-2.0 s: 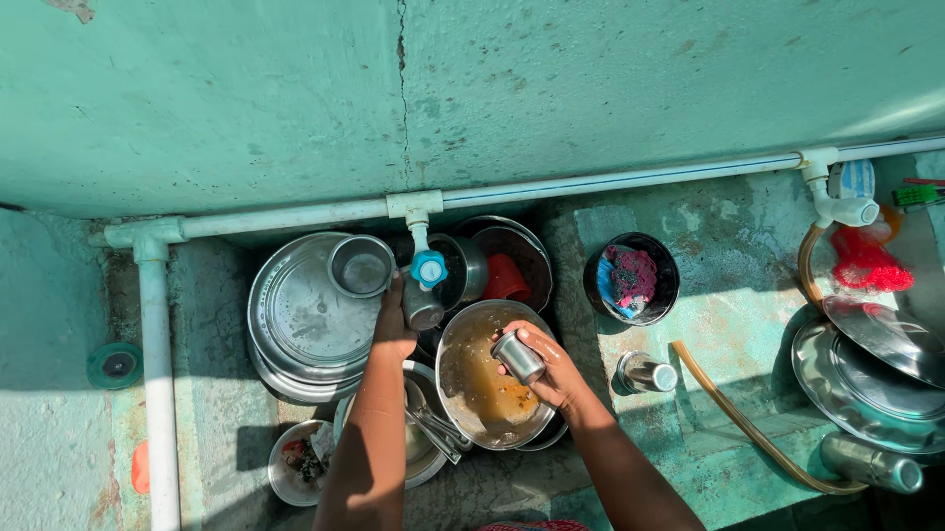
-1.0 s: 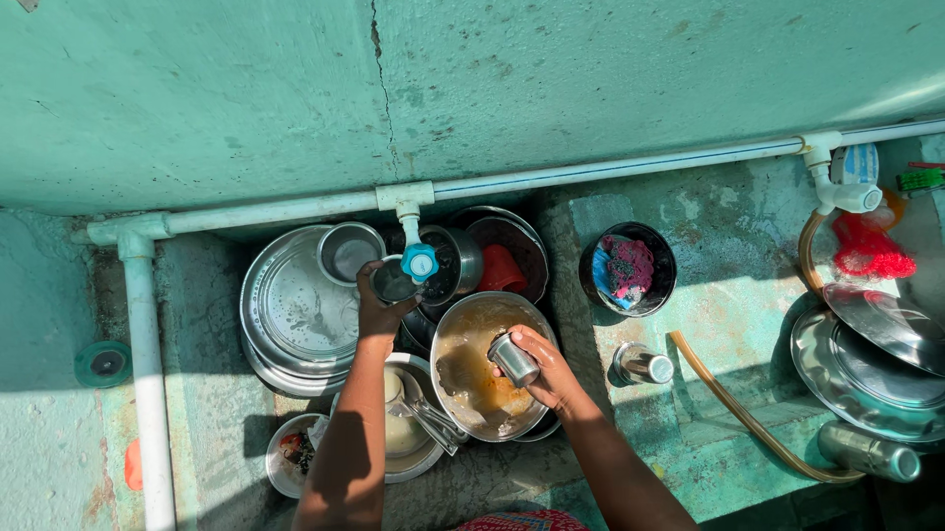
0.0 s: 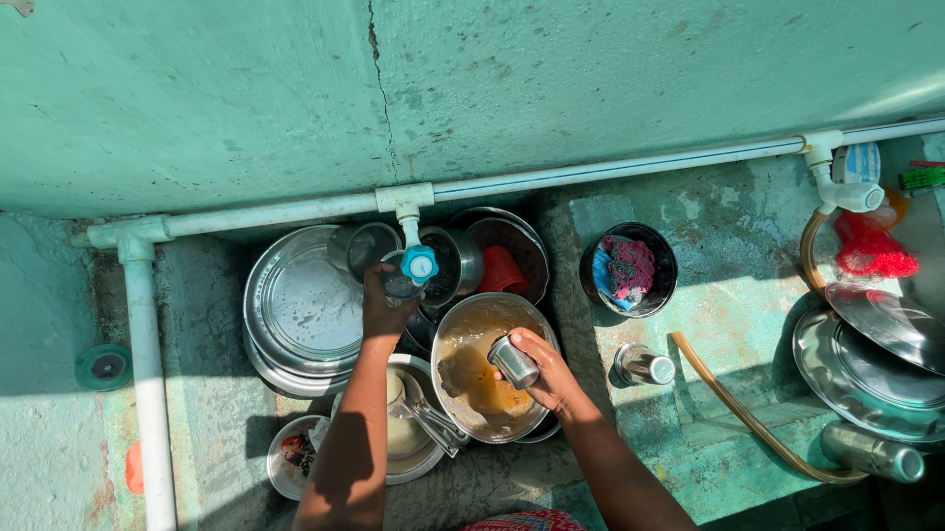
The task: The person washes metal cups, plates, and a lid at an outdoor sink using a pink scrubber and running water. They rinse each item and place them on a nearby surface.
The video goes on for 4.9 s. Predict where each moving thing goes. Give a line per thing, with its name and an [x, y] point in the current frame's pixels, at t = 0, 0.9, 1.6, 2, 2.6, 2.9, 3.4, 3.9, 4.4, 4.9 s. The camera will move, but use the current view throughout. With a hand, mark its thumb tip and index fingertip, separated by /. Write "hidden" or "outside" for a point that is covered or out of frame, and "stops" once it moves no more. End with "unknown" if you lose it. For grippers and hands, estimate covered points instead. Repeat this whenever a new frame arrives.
steel tumbler: [399, 280] [396, 319] [431, 344] [453, 360] [500, 425] [456, 438] [485, 455] [507, 445] [506, 445] [708, 415]
pair of small steel cups: [645, 367] [645, 367] [645, 367] [645, 367] [645, 367] [654, 398] [669, 453] [592, 491] hidden hidden
left hand: [430, 301]/[401, 266] [366, 297]/[379, 292] [440, 271]/[399, 256] [432, 279]/[446, 263] [523, 443]/[490, 364] [462, 422]/[462, 401] [505, 473]/[483, 399] [510, 487]/[505, 411] [523, 486]/[493, 392] [497, 414]/[480, 368]
right hand: [517, 332]/[506, 336] [419, 286]/[408, 290] [422, 320]/[426, 298] [478, 333]/[468, 338] [521, 402]/[512, 394] [618, 366]/[641, 344] [670, 428]/[667, 405] [599, 423]/[584, 413] [506, 494]/[509, 453] [758, 417]/[726, 397]

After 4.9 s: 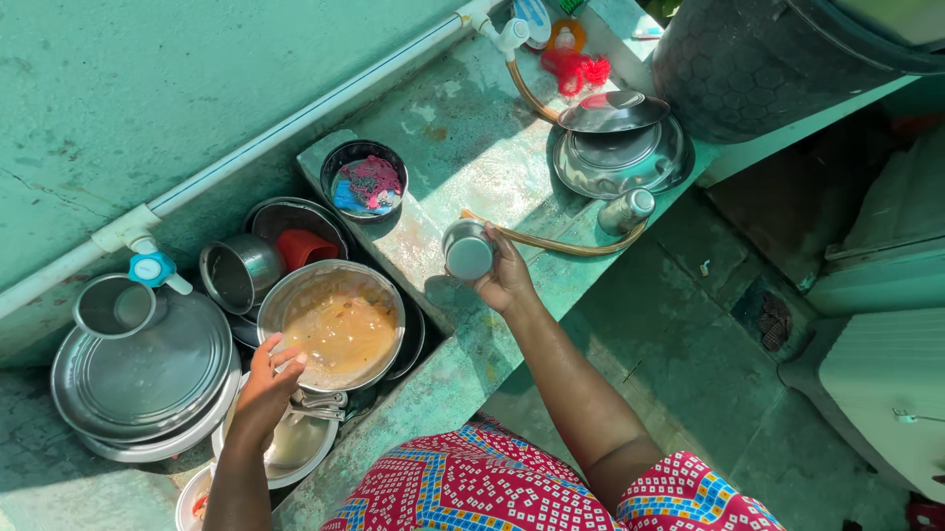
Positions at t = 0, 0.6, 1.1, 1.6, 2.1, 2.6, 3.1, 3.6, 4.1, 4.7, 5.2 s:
steel tumbler: [468, 251] [556, 201] [546, 177] [517, 183] stops
large steel cup: [117, 307] [117, 307] [117, 307] [117, 307] [117, 307] [124, 318] [142, 330] [168, 324] [192, 318] [179, 325] [187, 329]
left hand: [298, 361]/[277, 337] [307, 349]/[311, 341] [240, 413]/[242, 404] [257, 450]/[243, 441] [247, 468]/[227, 468] [253, 460]/[239, 462] [133, 348]/[95, 337] [142, 259]/[144, 297] [188, 321]/[170, 305] [150, 335]/[145, 328] [159, 348]/[162, 328]
right hand: [490, 226]/[473, 228] [552, 189]/[561, 198] [532, 194]/[555, 174] [393, 239]/[390, 234] [183, 362]/[170, 349] [156, 364]/[125, 355] [192, 305]/[189, 313] [204, 298]/[202, 301] [207, 309]/[203, 317] [208, 305]/[202, 309] [206, 301]/[200, 309]

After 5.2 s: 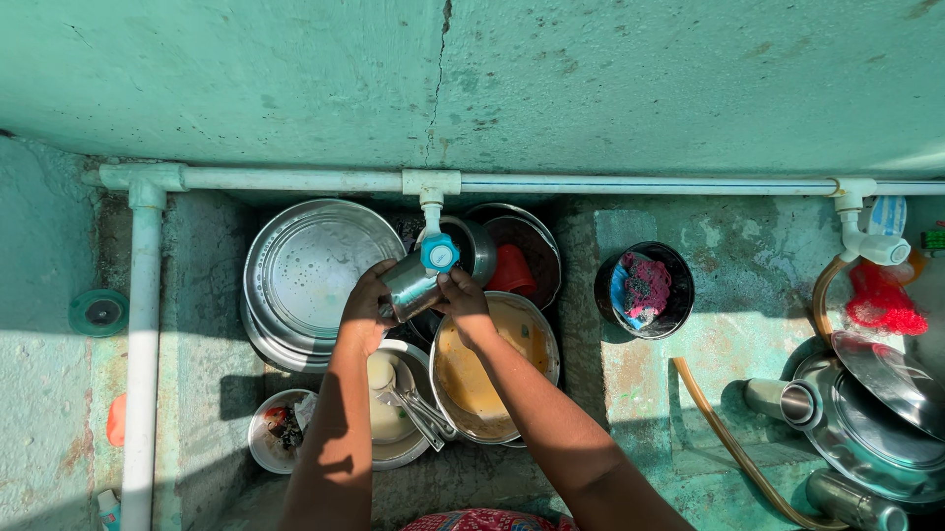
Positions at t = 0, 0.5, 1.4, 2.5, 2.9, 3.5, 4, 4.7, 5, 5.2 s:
large steel cup: [412, 285] [425, 281] [402, 284] [389, 298] [380, 299] [351, 331] [335, 390] [360, 386] [361, 386] [345, 395]
left hand: [385, 287]/[393, 264] [397, 292]/[403, 264] [367, 272]/[390, 272] [342, 286]/[377, 289] [334, 290]/[374, 295] [280, 353]/[311, 334] [244, 429]/[297, 388] [273, 421]/[310, 399] [271, 426]/[310, 399] [264, 426]/[299, 403]
right hand: [442, 273]/[430, 272] [455, 265]/[445, 265] [412, 322]/[410, 303] [400, 339]/[392, 328] [399, 344]/[396, 331] [418, 260]/[415, 235] [363, 446]/[354, 435] [331, 447]/[340, 432] [345, 448]/[346, 435] [353, 455]/[342, 452]

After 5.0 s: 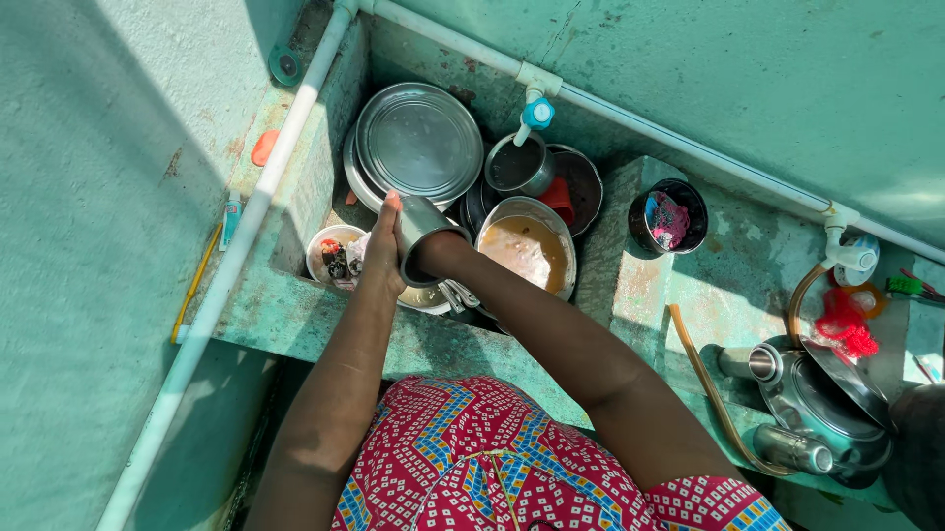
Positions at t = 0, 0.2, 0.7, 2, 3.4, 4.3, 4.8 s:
large steel cup: [428, 236] [414, 236] [410, 231] [383, 210] [467, 215] [531, 168] [534, 179]
blue tap knob: [537, 112] [537, 112] [537, 112] [537, 112] [537, 112] [537, 112] [567, 122]
left hand: [381, 197]/[407, 202] [374, 196]/[394, 204] [370, 186]/[380, 204] [324, 178]/[365, 170] [427, 176]/[426, 172] [549, 102]/[539, 141] [582, 135]/[555, 103]
right hand: [409, 264]/[411, 258] [417, 269]/[407, 265] [409, 275]/[406, 268] [442, 258]/[426, 232] [504, 201]/[487, 207] [521, 197]/[520, 186] [517, 200]/[516, 188]

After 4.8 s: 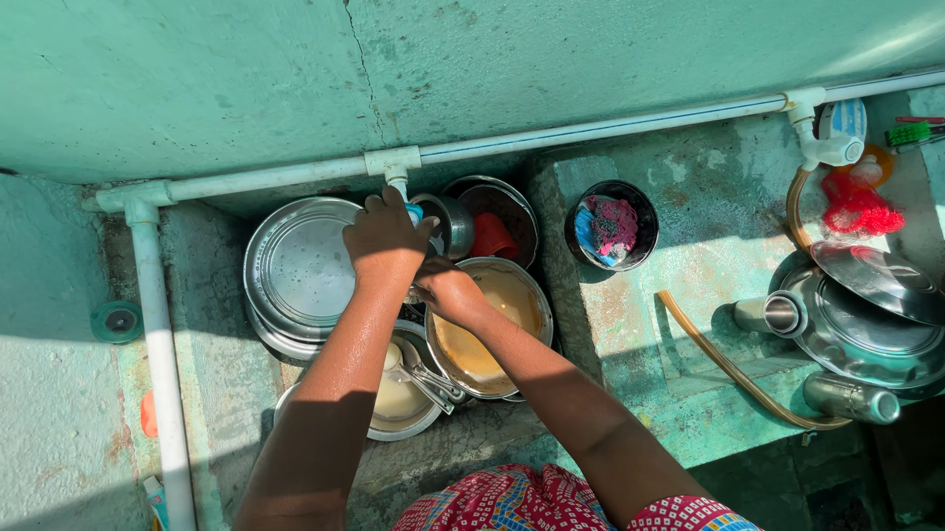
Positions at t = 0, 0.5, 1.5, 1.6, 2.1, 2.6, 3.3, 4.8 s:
large steel cup: [425, 265] [428, 265] [428, 258] [425, 257] [435, 262] [620, 360] [831, 404] [914, 345]
blue tap knob: [412, 215] [407, 214] hidden hidden hidden [438, 214] stops
left hand: [433, 221]/[388, 206] [432, 224]/[384, 214] [420, 236]/[423, 221] [423, 239]/[428, 235] [415, 224]/[400, 213] [445, 280]/[454, 239] [424, 401]/[406, 386] [426, 408]/[416, 397]
right hand: [421, 298]/[414, 285] [425, 291]/[421, 279] [431, 290]/[423, 275] [431, 289]/[422, 274] [431, 294]/[427, 284] [622, 395]/[623, 382] [829, 400]/[829, 393] [944, 341]/outside

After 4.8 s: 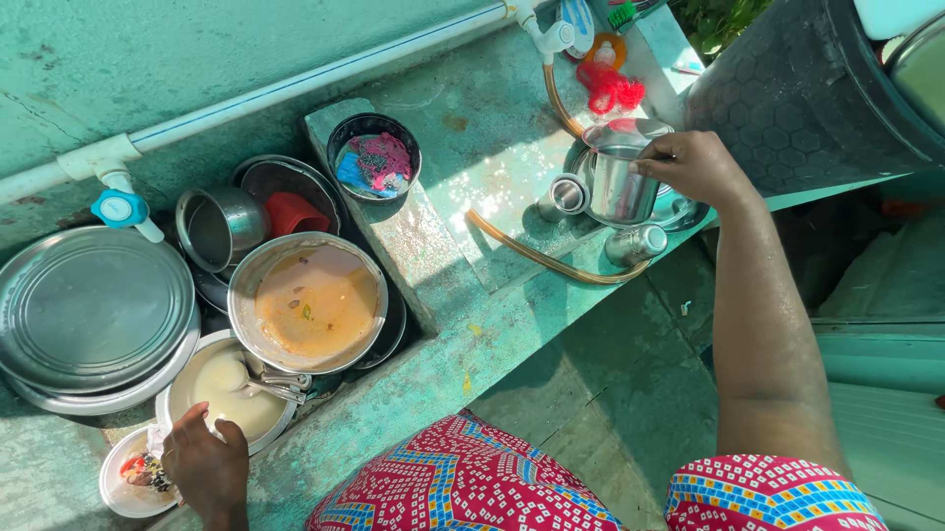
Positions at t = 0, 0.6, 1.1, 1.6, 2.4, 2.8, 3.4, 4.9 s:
steel tumbler: [563, 198] [563, 198] [563, 198] [563, 198] [537, 192] [511, 194] [504, 270] [345, 326]
large steel cup: [622, 183] [655, 87] [457, 256] [364, 333] [313, 374] [338, 352] [359, 350] [365, 324]
stack of steel tumblers: [636, 245] [636, 245] [636, 245] [636, 245] [636, 245] [636, 245] [636, 245] [449, 354]
left hand: [221, 421]/[204, 413] [219, 421]/[201, 410] [225, 417]/[214, 406] [318, 309]/[338, 304] [284, 360]/[295, 337] [314, 338]/[314, 314] [378, 380]/[333, 317] [377, 365]/[316, 296]
right hand: [636, 169]/[645, 164] [606, 82]/[604, 81] [489, 231]/[484, 242] [395, 289]/[381, 302] [564, 195]/[557, 192] [537, 207]/[524, 199] [532, 239]/[520, 241] [402, 297]/[399, 279]

